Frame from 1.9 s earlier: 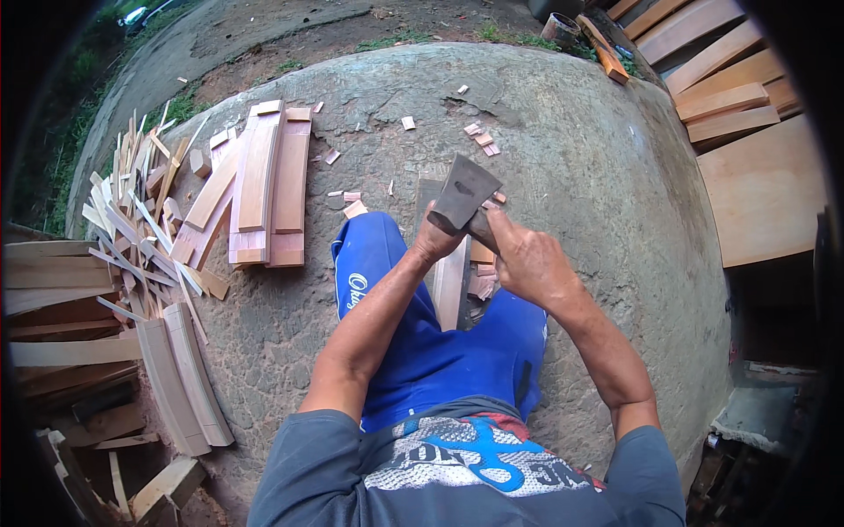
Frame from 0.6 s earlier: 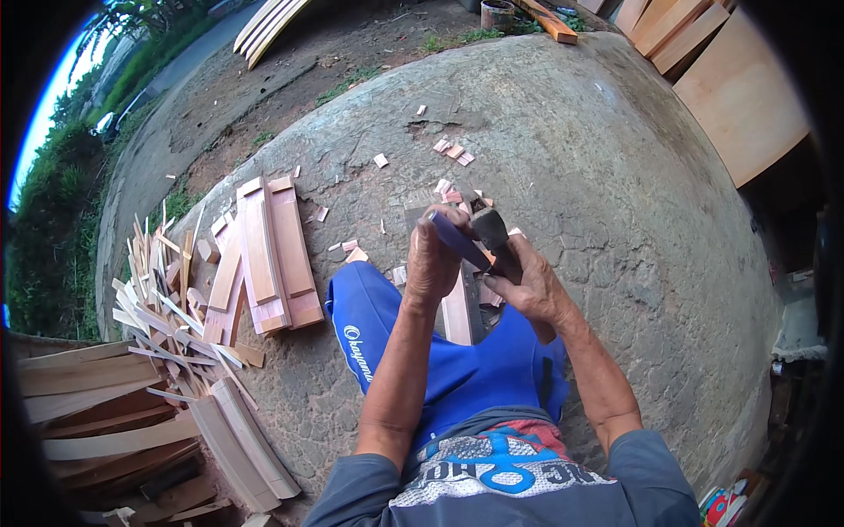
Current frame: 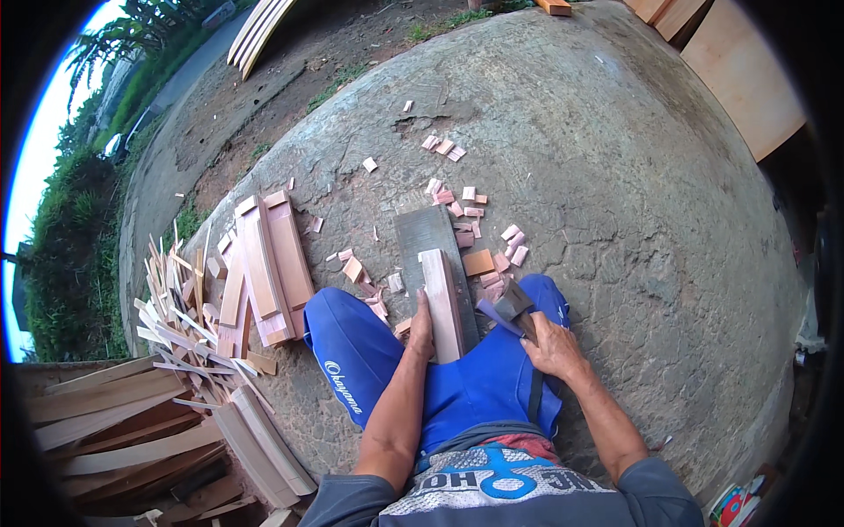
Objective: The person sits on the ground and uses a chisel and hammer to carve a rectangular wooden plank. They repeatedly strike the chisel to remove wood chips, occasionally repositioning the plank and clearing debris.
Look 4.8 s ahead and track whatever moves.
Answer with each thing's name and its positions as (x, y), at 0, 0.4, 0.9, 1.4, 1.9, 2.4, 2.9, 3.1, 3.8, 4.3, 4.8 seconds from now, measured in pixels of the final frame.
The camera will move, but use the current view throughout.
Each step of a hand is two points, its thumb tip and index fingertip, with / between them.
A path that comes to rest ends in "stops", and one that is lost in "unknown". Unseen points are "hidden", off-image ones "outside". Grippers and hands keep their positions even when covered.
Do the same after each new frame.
hatchet with wooden handle: (524, 320) (538, 328) (542, 331) (546, 328) (480, 263) (501, 273) (504, 327) (501, 323) (386, 248) (389, 230) (395, 255)
chisel with blue handle: (501, 320) (517, 327) (521, 327) (523, 324) (452, 251) (421, 236) (423, 235) (419, 242) hidden hidden hidden
notched rectangular wooden plank: (442, 303) (427, 318) (432, 322) (431, 319) (450, 322) stops
left hand: (424, 290)/(439, 301) (448, 313)/(407, 316) (439, 319)/(416, 326) (445, 317)/(398, 295) (451, 263)/(441, 242) (436, 214)/(432, 209) (448, 220)/(442, 234) (443, 224)/(440, 240) (434, 237)/(429, 238) (433, 242)/(427, 234) (428, 241)/(429, 234)
right hand: (526, 341)/(536, 318) (537, 349)/(547, 330) (541, 349)/(550, 331) (545, 348)/(552, 327) (481, 290)/(493, 259) (480, 293)/(492, 268) (482, 354)/(491, 314) (478, 351)/(490, 309) (437, 293)/(421, 235) (436, 273)/(418, 230) (435, 282)/(422, 238)

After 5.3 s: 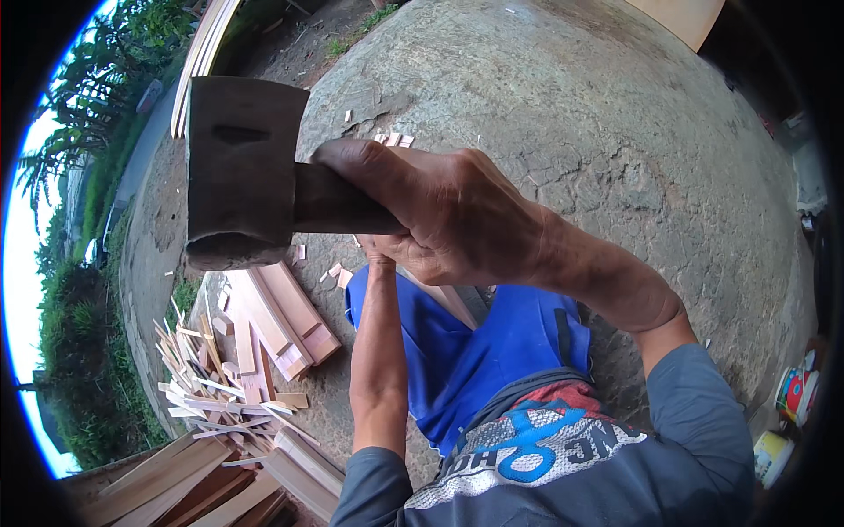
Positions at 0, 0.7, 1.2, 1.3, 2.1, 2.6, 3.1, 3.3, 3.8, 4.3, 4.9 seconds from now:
hatchet with wooden handle: (303, 191) (396, 234) (379, 243) (312, 235) (402, 240) (396, 237) (389, 233) (354, 234) (402, 238) (458, 203) (461, 206)
left hand: (399, 210)/(395, 205) (405, 221)/(400, 217) (406, 224)/(402, 230) (407, 228)/(401, 232) (407, 228)/(404, 226) (397, 221)/(396, 223) (406, 220)/(401, 220) (404, 232)/(396, 230) (411, 232)/(410, 228) (382, 170)/(396, 179) (347, 156)/(368, 177)
right hand: (381, 231)/(334, 162) (440, 239)/(410, 215) (431, 248)/(394, 223) (393, 242)/(352, 210) (452, 247)/(426, 223) (426, 238)/(403, 218) (425, 238)/(411, 218) (408, 242)/(383, 219) (445, 245)/(426, 226) (465, 229)/(462, 192) (463, 232)/(464, 200)

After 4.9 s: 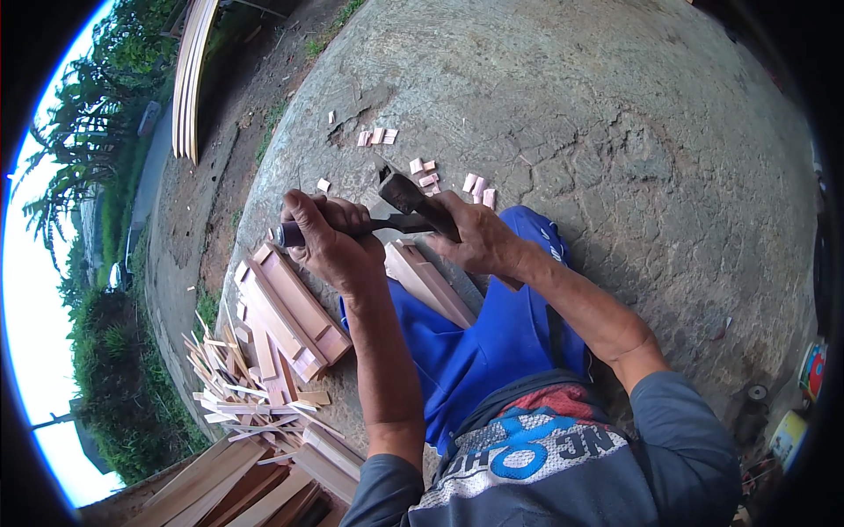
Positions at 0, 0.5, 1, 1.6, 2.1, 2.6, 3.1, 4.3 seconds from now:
hatchet with wooden handle: (429, 211) (433, 204) (480, 210) (455, 226) (465, 239) (481, 267) (466, 311) (505, 360)
chisel with blue handle: (353, 228) (394, 216) (450, 213) (425, 236) (405, 276) (429, 282) (424, 279) (415, 284)
notched rectangular wooden plank: (427, 282) (427, 282) (423, 299) (419, 281) stops
left hand: (286, 197)/(314, 210) (357, 190)/(379, 184) (418, 299)/(408, 299) (402, 263)/(393, 245) (414, 270)/(397, 269) (438, 273)/(433, 274) (437, 268)/(431, 271) (427, 276)/(422, 278)
right hand: (434, 238)/(433, 203) (432, 238)/(430, 201) (470, 233)/(468, 211) (448, 251)/(443, 221) (451, 267)/(450, 239) (479, 297)/(469, 249) (484, 324)/(457, 308) (474, 335)/(461, 338)

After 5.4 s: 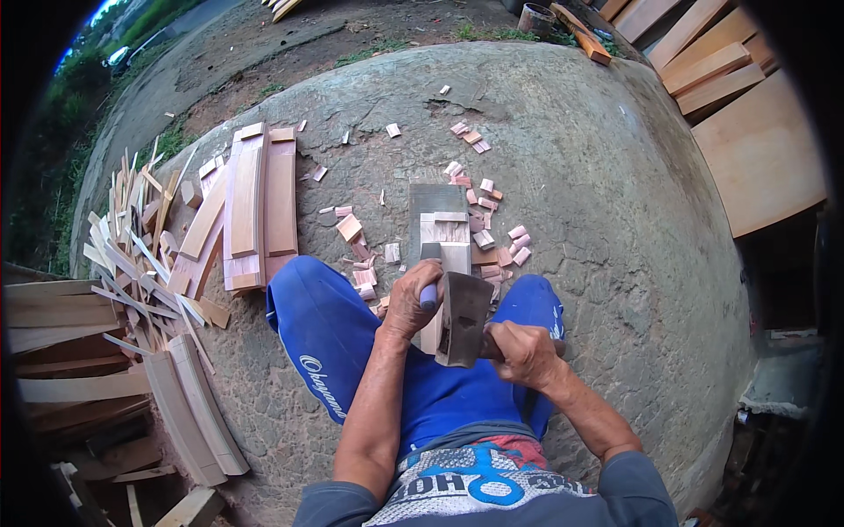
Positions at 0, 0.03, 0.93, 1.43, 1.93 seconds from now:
hatchet with wooden handle: (477, 332) (478, 335) (484, 295) (553, 318) (554, 320)
chisel with blue handle: (430, 278) (431, 278) (423, 269) (451, 154) (449, 227)
left hand: (442, 282)/(441, 279) (443, 283)/(441, 280) (436, 261)/(434, 258) (476, 154)/(460, 158) (478, 220)/(463, 231)
right hand: (498, 352)/(493, 333) (498, 353)/(493, 333) (500, 319)/(504, 301) (532, 326)/(539, 309) (533, 328)/(541, 310)

